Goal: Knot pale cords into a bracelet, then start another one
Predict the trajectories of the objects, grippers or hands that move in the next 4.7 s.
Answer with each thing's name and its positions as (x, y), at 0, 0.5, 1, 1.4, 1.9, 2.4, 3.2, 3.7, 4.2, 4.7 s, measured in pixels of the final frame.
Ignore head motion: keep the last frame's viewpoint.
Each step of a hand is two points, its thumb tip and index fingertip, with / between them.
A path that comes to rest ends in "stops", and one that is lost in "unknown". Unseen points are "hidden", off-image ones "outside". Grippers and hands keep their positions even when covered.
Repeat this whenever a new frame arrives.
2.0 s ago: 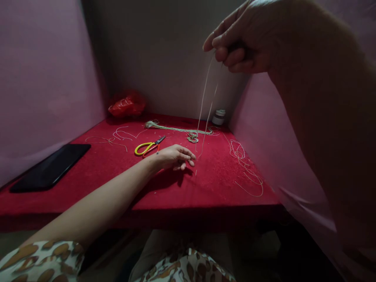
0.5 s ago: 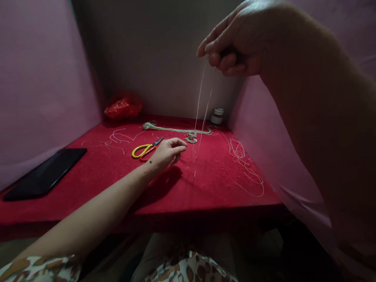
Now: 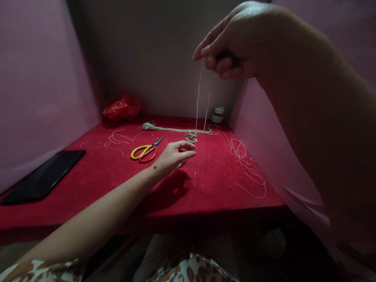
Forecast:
pale knotted cord: (199, 102) (197, 103) (198, 105) (197, 106) (200, 105) (201, 103) (201, 103) (200, 100) (202, 96) (207, 94)
left hand: (195, 154)/(195, 151) (191, 154)/(195, 152) (195, 154)/(197, 153) (197, 156)/(197, 157) (196, 155)/(194, 157) (194, 154)/(191, 156) (193, 154)/(191, 155) (186, 156)/(187, 153) (188, 120)/(190, 118) (222, 38)/(219, 50)
right hand: (204, 59)/(198, 58) (204, 64)/(197, 63) (205, 70)/(198, 68) (203, 74)/(197, 72) (204, 74)/(198, 73) (206, 71)/(200, 69) (206, 68)/(199, 66) (205, 66)/(200, 64) (209, 53)/(201, 50) (211, 52)/(206, 40)

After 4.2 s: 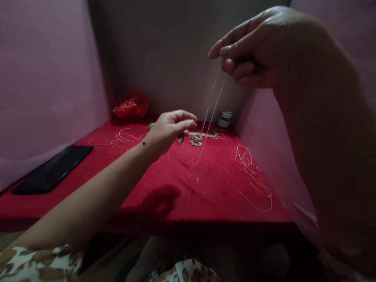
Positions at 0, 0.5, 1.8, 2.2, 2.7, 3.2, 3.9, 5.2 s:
pale knotted cord: (211, 102) (216, 100) (215, 105) (214, 103) (219, 101) (212, 106) (200, 142) (190, 157)
left hand: (195, 124)/(197, 122) (237, 44)/(233, 56) (227, 74)/(237, 68) (230, 68)/(234, 70) (231, 55)/(232, 68) (228, 79)/(227, 86) (193, 128)/(188, 130) (188, 159)/(191, 156)
right hand: (222, 58)/(214, 55) (224, 58)/(220, 45) (231, 57)/(234, 50) (232, 56)/(237, 46) (233, 50)/(237, 50) (226, 77)/(240, 77) (206, 140)/(205, 145) (189, 153)/(191, 160)

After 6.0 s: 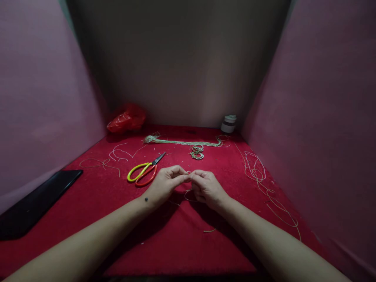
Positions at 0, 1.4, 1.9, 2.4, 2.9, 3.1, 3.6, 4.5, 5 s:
left hand: (190, 177)/(189, 180) (189, 175)/(187, 179) (185, 174)/(183, 178) (185, 180)/(186, 179) (188, 185)/(186, 186) (188, 185)/(185, 188) (187, 183)/(185, 184) (187, 186)/(185, 188) (187, 187)/(185, 189)
right hand: (189, 175)/(192, 181) (188, 175)/(193, 183) (188, 177)/(191, 181) (189, 178)/(191, 184) (191, 176)/(193, 185) (192, 180)/(194, 189) (191, 179)/(193, 189) (191, 183)/(194, 192) (192, 186)/(194, 193)

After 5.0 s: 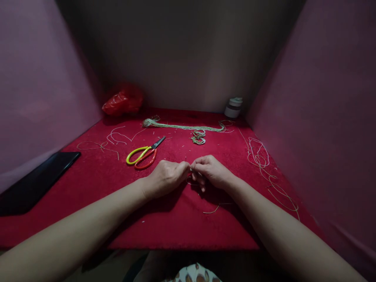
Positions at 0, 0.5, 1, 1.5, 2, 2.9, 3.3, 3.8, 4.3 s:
pale knotted cord: (191, 170) (189, 168) (190, 170) (193, 168) (189, 165) (186, 164) stops
left hand: (187, 171)/(185, 173) (185, 164)/(186, 167) (187, 166)/(187, 168) (192, 172)/(190, 176) (189, 165)/(189, 170) (187, 162)/(188, 167) stops
right hand: (192, 170)/(194, 177) (191, 165)/(190, 162) (191, 166)/(195, 169) (194, 161)/(196, 160) (188, 161)/(191, 160) (183, 160)/(187, 160) (184, 160)/(188, 158) (185, 158)/(188, 157) (188, 161)/(188, 163)

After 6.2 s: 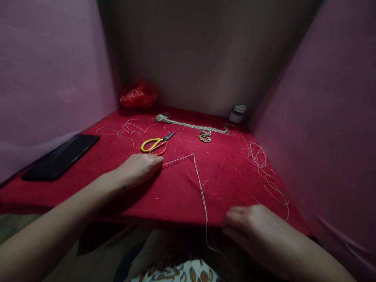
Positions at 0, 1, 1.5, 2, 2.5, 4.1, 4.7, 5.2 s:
yellow and red scissors: (157, 144) (151, 136) (140, 127) (164, 143) stops
pale knotted cord: (194, 157) (193, 156) (178, 152) (195, 155) stops
pale loose cord: (275, 192) (275, 192) (275, 192) (275, 192) (275, 192) (300, 201) (305, 137) (219, 97)
left hand: (158, 164)/(156, 170) (148, 142)/(142, 144) (136, 137)/(137, 143) (161, 145)/(159, 144) (179, 159)/(177, 159) (225, 175)/(227, 171) (256, 140)/(248, 149) (174, 36)/(189, 35)
right hand: (227, 227)/(233, 241) (151, 161)/(151, 166) (156, 135)/(149, 130) (218, 164)/(216, 164) (212, 181)/(210, 184) (318, 181)/(313, 182) outside (258, 148)/(259, 152)

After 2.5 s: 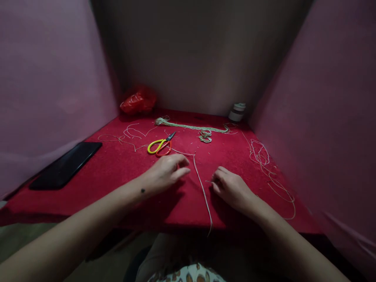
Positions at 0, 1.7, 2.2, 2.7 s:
pale loose cord: (281, 193) (317, 199) (329, 131) (220, 94)
left hand: (180, 161)/(178, 162) (227, 175)/(229, 172) (256, 139)/(248, 148) (166, 40)/(179, 38)
right hand: (214, 182)/(213, 185) (324, 177)/(319, 179) outside (259, 146)/(261, 150)

